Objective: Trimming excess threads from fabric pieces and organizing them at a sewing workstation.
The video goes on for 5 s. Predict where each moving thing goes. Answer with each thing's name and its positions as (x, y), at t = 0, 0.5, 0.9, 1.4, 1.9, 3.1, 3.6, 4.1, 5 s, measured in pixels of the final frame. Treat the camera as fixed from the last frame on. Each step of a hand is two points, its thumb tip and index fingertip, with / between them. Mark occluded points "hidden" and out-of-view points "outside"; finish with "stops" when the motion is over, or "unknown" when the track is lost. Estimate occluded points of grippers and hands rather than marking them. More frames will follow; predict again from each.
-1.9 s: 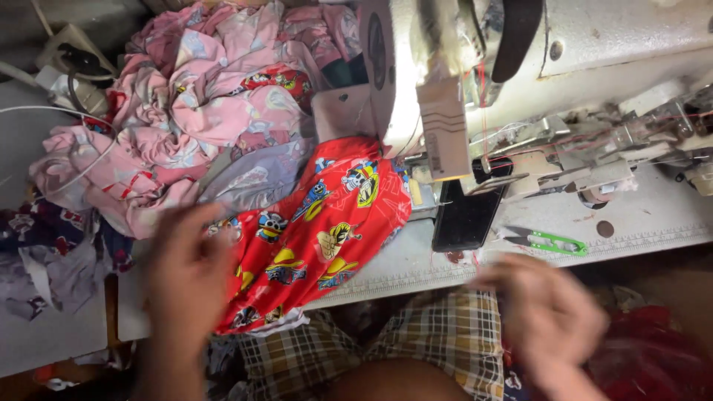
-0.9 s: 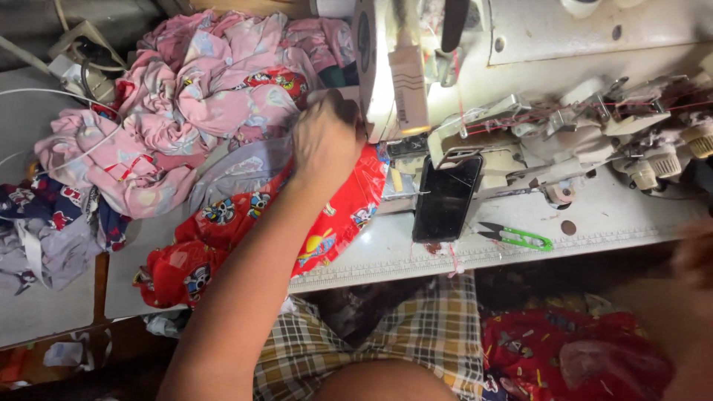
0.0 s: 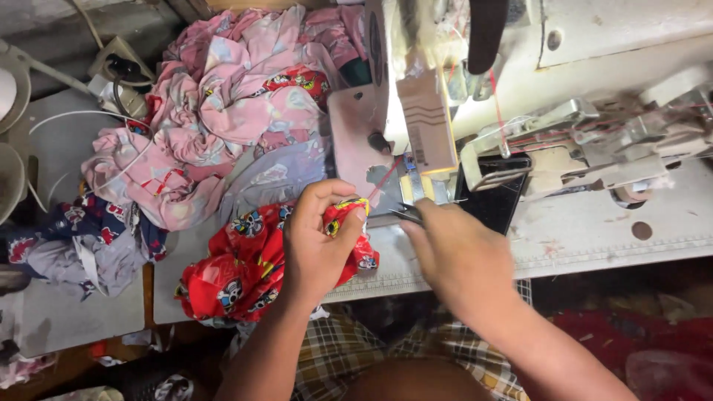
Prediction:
red cartoon-print garment: (265, 256) (257, 251) (253, 262) (247, 269) (245, 277) (246, 278) (249, 280) (252, 278) (292, 261)
green thread snips: (414, 215) (423, 227) (441, 279) (475, 284) hidden (471, 292) (420, 290) (401, 295) (625, 226)
left hand: (360, 211)/(351, 188) (362, 220)/(366, 218) (355, 277)/(365, 297) (384, 302)/(408, 300) (376, 295)/(404, 279) (358, 290)/(365, 264) (354, 281)/(367, 249) (372, 292)/(384, 259) (182, 290)/(186, 293)
right hand: (413, 228)/(422, 204) (400, 223)/(403, 206) (396, 276)/(395, 278) (426, 279)/(430, 253) (410, 276)/(412, 287) (434, 289)/(447, 261) (415, 308)/(414, 274) (394, 309)/(401, 300) (476, 282)/(472, 276)

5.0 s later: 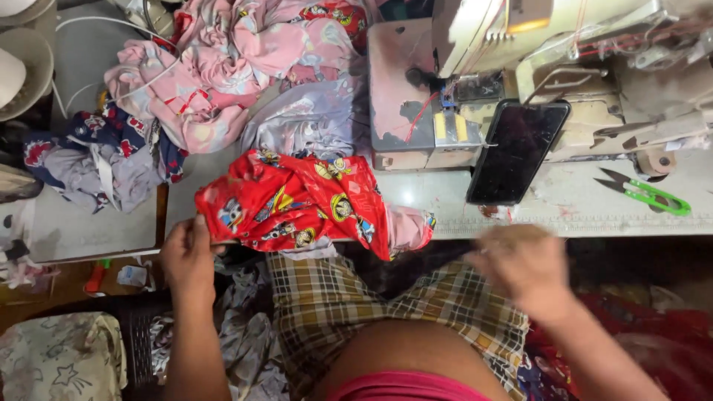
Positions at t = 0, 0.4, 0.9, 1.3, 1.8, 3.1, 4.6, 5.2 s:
red cartoon-print garment: (306, 206) (309, 209) outside (354, 363) (341, 343) (355, 189) (382, 180) (387, 146)
left hand: (199, 216)/(202, 220) (206, 192)/(200, 195) outside (345, 352)/(356, 318) (355, 299)/(335, 289) (411, 47)/(407, 29) (438, 55)/(440, 43) (400, 13)/(411, 0)
right hand: (492, 238)/(490, 229) (437, 249)/(428, 239) outside/(410, 360) (435, 341)/(423, 328) (403, 307)/(403, 303) (422, 210)/(415, 206) (440, 247)/(434, 230) (453, 184)/(445, 177)

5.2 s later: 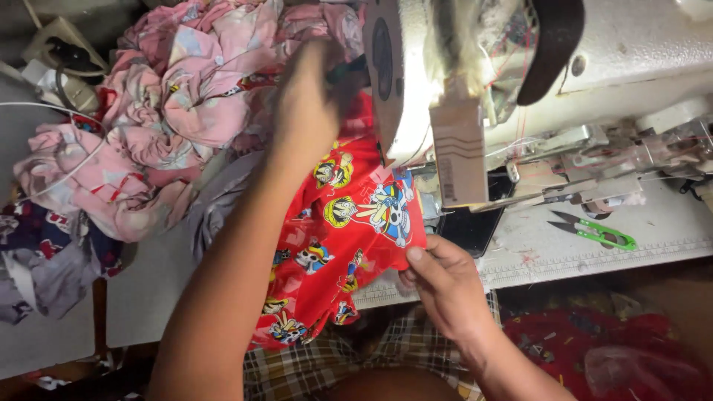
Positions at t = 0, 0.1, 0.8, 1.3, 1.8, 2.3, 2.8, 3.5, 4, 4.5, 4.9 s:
red cartoon-print garment: (340, 223) (337, 218) (332, 238) (341, 250) (337, 274) (325, 271) (306, 255) (341, 259) (343, 264) (327, 248) (333, 262)
left hand: (336, 90)/(345, 77) (328, 196)/(297, 139) (237, 256)/(251, 214) (255, 278)/(253, 261) (260, 379)/(264, 286) (228, 350)/(229, 296) (232, 307)/(217, 276) (294, 354)/(279, 303) (268, 315)/(274, 285) (263, 274)/(269, 245) (265, 290)/(272, 253)
right hand: (412, 253)/(404, 244) (419, 254)/(408, 245) (438, 271)/(423, 264) (410, 299)/(410, 302) (428, 327)/(420, 321) (408, 318)/(401, 306) (400, 254)/(397, 257) (415, 252)/(409, 253) (419, 301)/(413, 289) (406, 245)/(418, 270) (416, 262)/(409, 264)

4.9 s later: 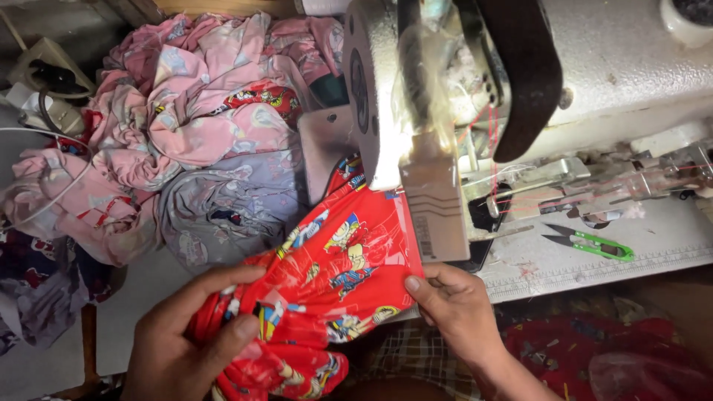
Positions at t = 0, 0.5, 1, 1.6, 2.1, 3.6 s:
red cartoon-print garment: (323, 284) (329, 261) (306, 255) (283, 287) (276, 268) (267, 220)
left hand: (251, 319)/(259, 278) (242, 312)/(243, 244) (235, 312)/(224, 247) (194, 327)/(191, 285) (209, 290)/(195, 265) (377, 259)/(382, 243)
right hand: (410, 280)/(403, 281) (416, 269)/(415, 285) (407, 310)/(404, 302) (408, 316)/(406, 316) (401, 293)/(397, 286) (404, 270)/(401, 271)

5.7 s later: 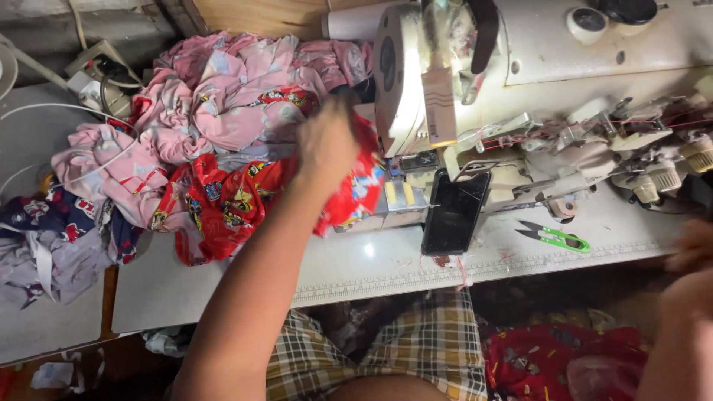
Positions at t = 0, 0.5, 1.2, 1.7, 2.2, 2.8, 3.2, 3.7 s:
red cartoon-print garment: (262, 200) (248, 198) (261, 192) (268, 198) (260, 196) (264, 197) (266, 196) (269, 194)
green thread snips: (556, 236) (542, 226) (376, 184) (415, 201) (395, 243) (392, 237) (391, 241) (391, 234)
left hand: (344, 137)/(346, 114) (326, 180)/(317, 172) (331, 205)/(320, 223) (348, 233)/(336, 236) (344, 217)/(348, 219) (349, 232)/(343, 227) stops

